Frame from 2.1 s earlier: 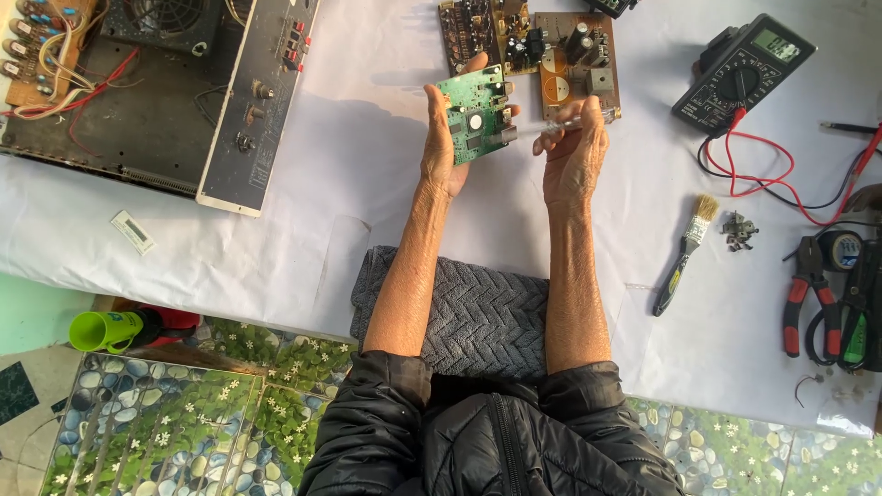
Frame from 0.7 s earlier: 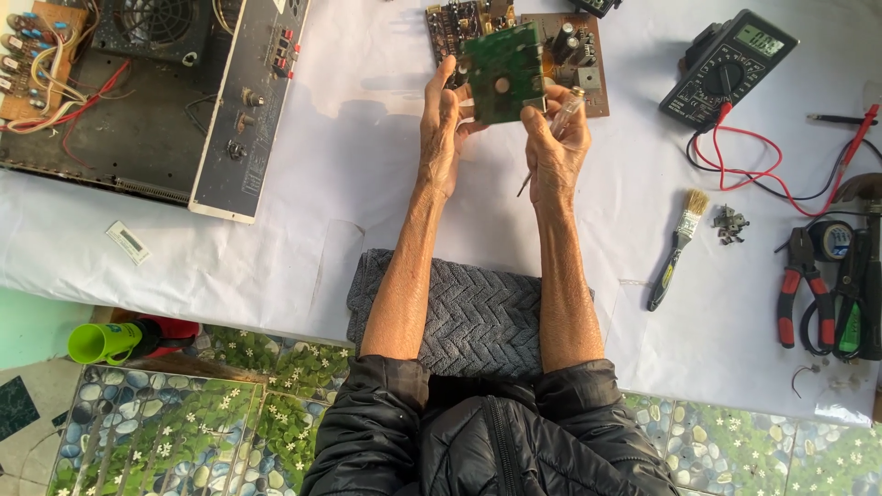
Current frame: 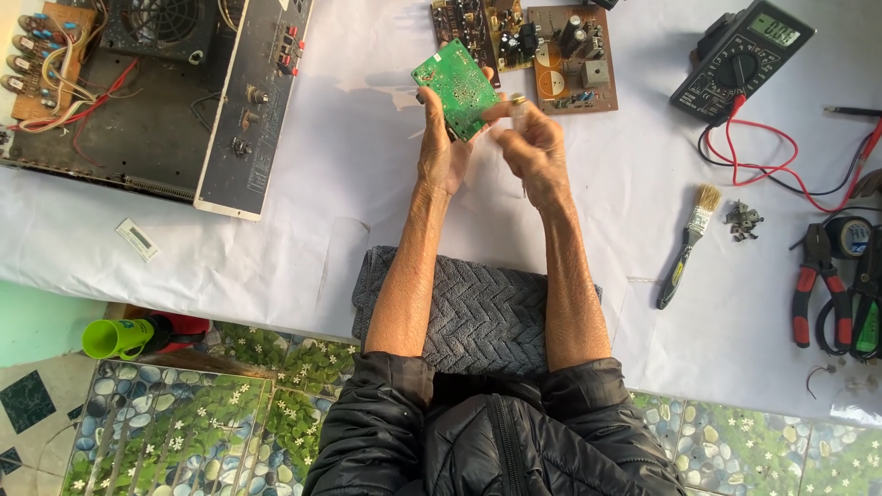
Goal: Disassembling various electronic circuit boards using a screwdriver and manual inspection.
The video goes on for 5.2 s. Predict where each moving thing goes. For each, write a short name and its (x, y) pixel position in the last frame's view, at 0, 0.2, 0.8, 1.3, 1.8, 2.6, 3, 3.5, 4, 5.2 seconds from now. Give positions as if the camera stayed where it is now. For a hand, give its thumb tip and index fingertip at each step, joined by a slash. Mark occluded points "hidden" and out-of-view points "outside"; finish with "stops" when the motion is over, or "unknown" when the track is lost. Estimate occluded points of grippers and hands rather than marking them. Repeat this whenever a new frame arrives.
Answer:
green circuit board: (456, 90) (470, 95) (473, 99) (472, 101) (473, 101) (478, 107) (479, 109) (480, 108) (477, 104) (471, 81)
clear-handled tester screwdriver: (521, 124) (547, 142) (544, 111) (542, 110) (542, 109) (541, 102) (535, 109) (552, 102) (557, 81) (503, 100)
left hand: (418, 92)/(476, 65) (413, 91)/(470, 48) (411, 91)/(478, 49) (411, 92)/(477, 51) (408, 93)/(478, 50) (424, 87)/(483, 48) (425, 86)/(487, 49) (423, 86)/(488, 49) (415, 87)/(485, 52) (427, 88)/(441, 41)
right hand: (511, 116)/(501, 121) (590, 88)/(554, 108) (585, 88)/(555, 103) (576, 92)/(547, 108) (580, 92)/(554, 103) (572, 92)/(545, 99) (562, 96)/(542, 104) (580, 91)/(555, 99) (557, 93)/(556, 76) (476, 124)/(487, 102)

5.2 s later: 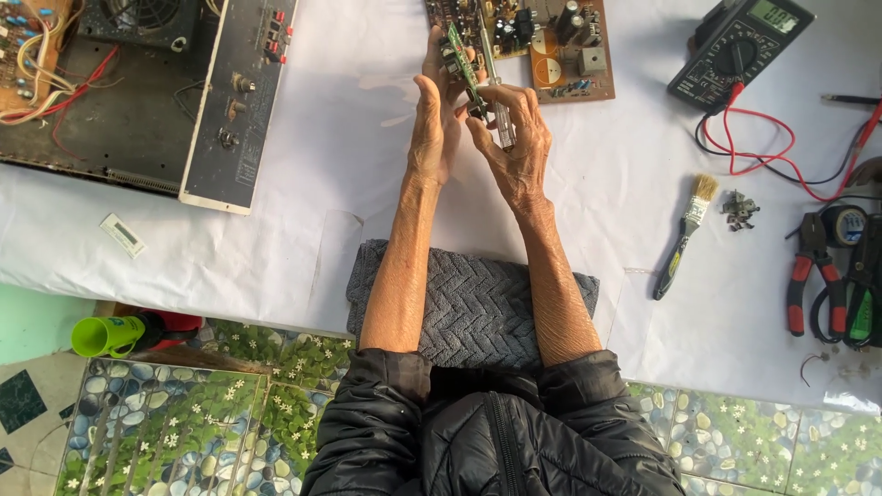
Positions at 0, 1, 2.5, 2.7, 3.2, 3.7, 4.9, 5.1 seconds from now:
green circuit board: (463, 72) (465, 76) (401, 72) (391, 76) (388, 78) (390, 75) (396, 77) (399, 76)
clear-handled tester screwdriver: (496, 91) (502, 84) (486, 105) (476, 116) (483, 116) (473, 131) (473, 122) (474, 121)
left hand: (418, 79)/(432, 30) (443, 83)/(426, 31) (369, 75)/(348, 55) (361, 75)/(339, 58) (355, 79)/(334, 62) (363, 77)/(338, 57) (378, 75)/(346, 54) (383, 75)/(350, 53)
right hand: (469, 116)/(480, 94) (484, 109)/(488, 89) (488, 112)/(495, 101) (479, 122)/(480, 115) (487, 118)/(488, 114) (478, 127)/(479, 132) (476, 123)/(479, 121) (474, 125)/(478, 120)

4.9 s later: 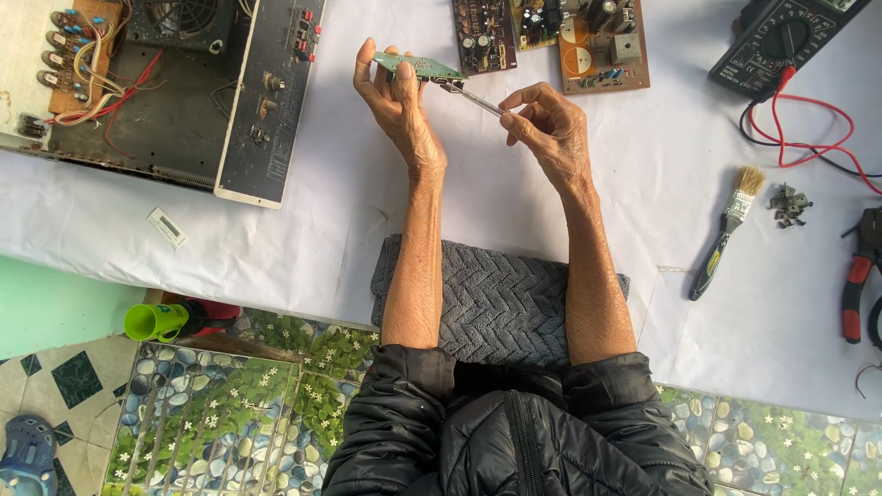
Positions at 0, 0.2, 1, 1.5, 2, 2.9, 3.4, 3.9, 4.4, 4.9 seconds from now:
green circuit board: (422, 69) (425, 69) (432, 77) (441, 72) (481, 58) (470, 83) (453, 84) (459, 86) (470, 91) (469, 88)
clear-handled tester screwdriver: (499, 113) (499, 113) (499, 120) (512, 95) (524, 75) (533, 69) (509, 105) (517, 94) (547, 76) (560, 77)
left hand: (404, 68)/(373, 47) (409, 67)/(377, 46) (414, 68)/(385, 41) (413, 68)/(403, 38) (441, 73)/(425, 18) (408, 78)/(466, 22) (389, 80)/(455, 25) (405, 65)/(466, 26) (416, 61)/(478, 28) (414, 62)/(476, 29)
right hand: (501, 114)/(504, 112) (499, 116)/(504, 111) (499, 122)/(499, 121) (499, 121)/(515, 98) (517, 96)/(531, 85) (531, 81)/(526, 92) (513, 112)/(515, 111) (544, 92)/(550, 74) (567, 80)/(577, 57) (588, 71)/(592, 68)

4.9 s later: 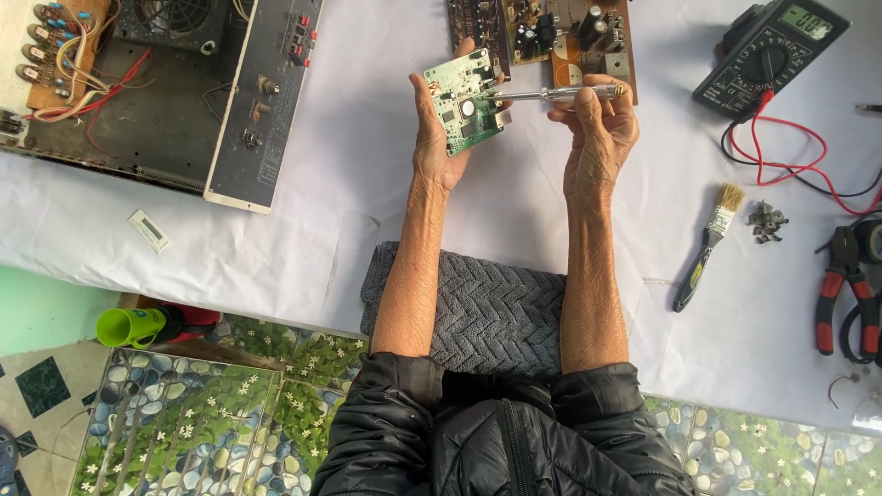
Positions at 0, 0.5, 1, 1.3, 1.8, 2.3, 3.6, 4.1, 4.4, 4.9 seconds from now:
clear-handled tester screwdriver: (554, 94) (567, 98) (568, 95) (573, 94) (568, 95) (565, 95) (584, 91) (578, 98) (577, 96) (575, 86)
left hand: (411, 73)/(472, 43) (415, 73)/(476, 44) (418, 73)/(481, 46) (418, 72)/(480, 46) (419, 75)/(482, 47) (420, 73)/(482, 45) (426, 74)/(491, 48) stops
right hand: (582, 89)/(585, 86) (594, 86)/(590, 88) (595, 88)/(595, 88) (600, 87)/(599, 88) (590, 91)/(591, 89) (586, 91)/(587, 88) (624, 91)/(619, 95) (614, 91)/(608, 99) (611, 92)/(607, 96) (609, 90)/(602, 91)

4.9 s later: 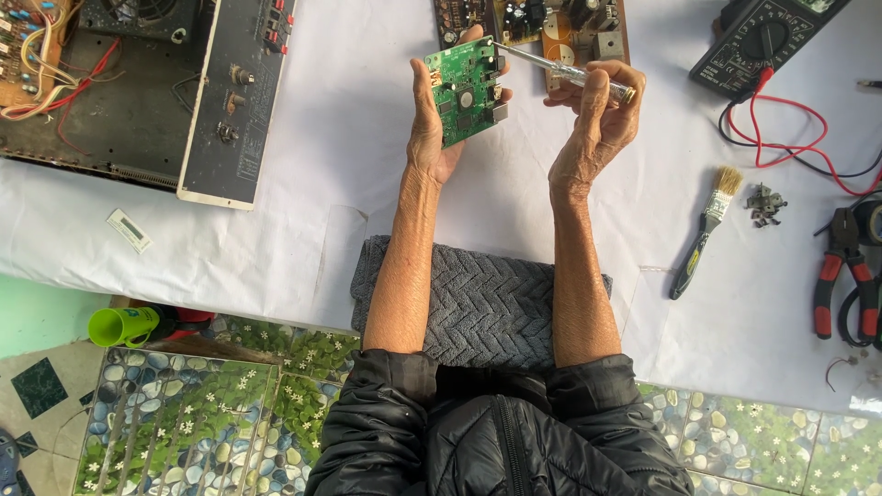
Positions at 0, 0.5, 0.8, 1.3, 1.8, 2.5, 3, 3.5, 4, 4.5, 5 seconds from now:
green circuit board: (463, 91) (464, 93) (464, 92) (472, 93) (461, 90) (456, 88) (450, 86) stops
clear-handled tester screwdriver: (565, 70) (564, 72) (562, 76) (579, 72) (558, 86) (545, 87) (542, 96) (540, 98) (537, 97) (538, 101) (536, 105)
left hand: (412, 58)/(479, 31) (414, 57)/(480, 33) (421, 59)/(481, 34) (423, 60)/(488, 34) (413, 57)/(478, 30) (404, 60)/(464, 25) (393, 59)/(455, 21) (390, 58)/(454, 20) (389, 58)/(452, 21) stops
right hand: (601, 74)/(594, 75) (600, 75)/(591, 75) (594, 78)/(586, 76) (624, 73)/(613, 80) (587, 76)/(580, 85) (574, 78)/(565, 90) (571, 78)/(561, 93) (573, 79)/(564, 92) (570, 78)/(560, 92) (566, 80)/(555, 96) (566, 81)/(557, 101)

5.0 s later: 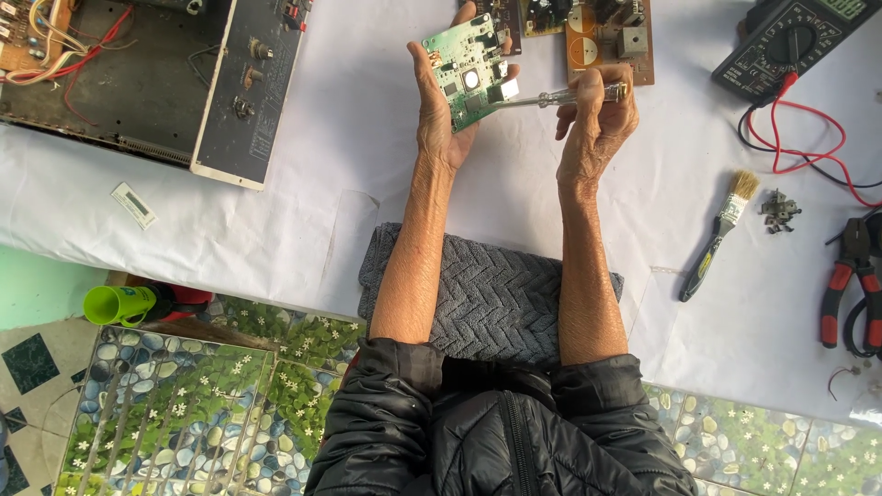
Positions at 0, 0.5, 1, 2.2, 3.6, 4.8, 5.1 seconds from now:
green circuit board: (467, 73) (466, 71) (463, 71) (506, 102) (503, 93) stops
clear-handled tester screwdriver: (561, 96) (555, 99) (543, 102) (546, 108) (526, 105) (522, 112) (522, 113)
left hand: (409, 41)/(472, 5) (409, 41)/(471, 4) (408, 44)/(466, 11) (497, 64)/(473, 49) (463, 64)/(471, 29) (463, 65)/(468, 29) (456, 53)/(464, 28)
right hand: (594, 73)/(582, 93) (590, 73)/(576, 93) (578, 76)/(567, 95) (572, 78)/(560, 99) (553, 65)/(548, 68) (545, 69)/(541, 76) (552, 68)/(545, 76)

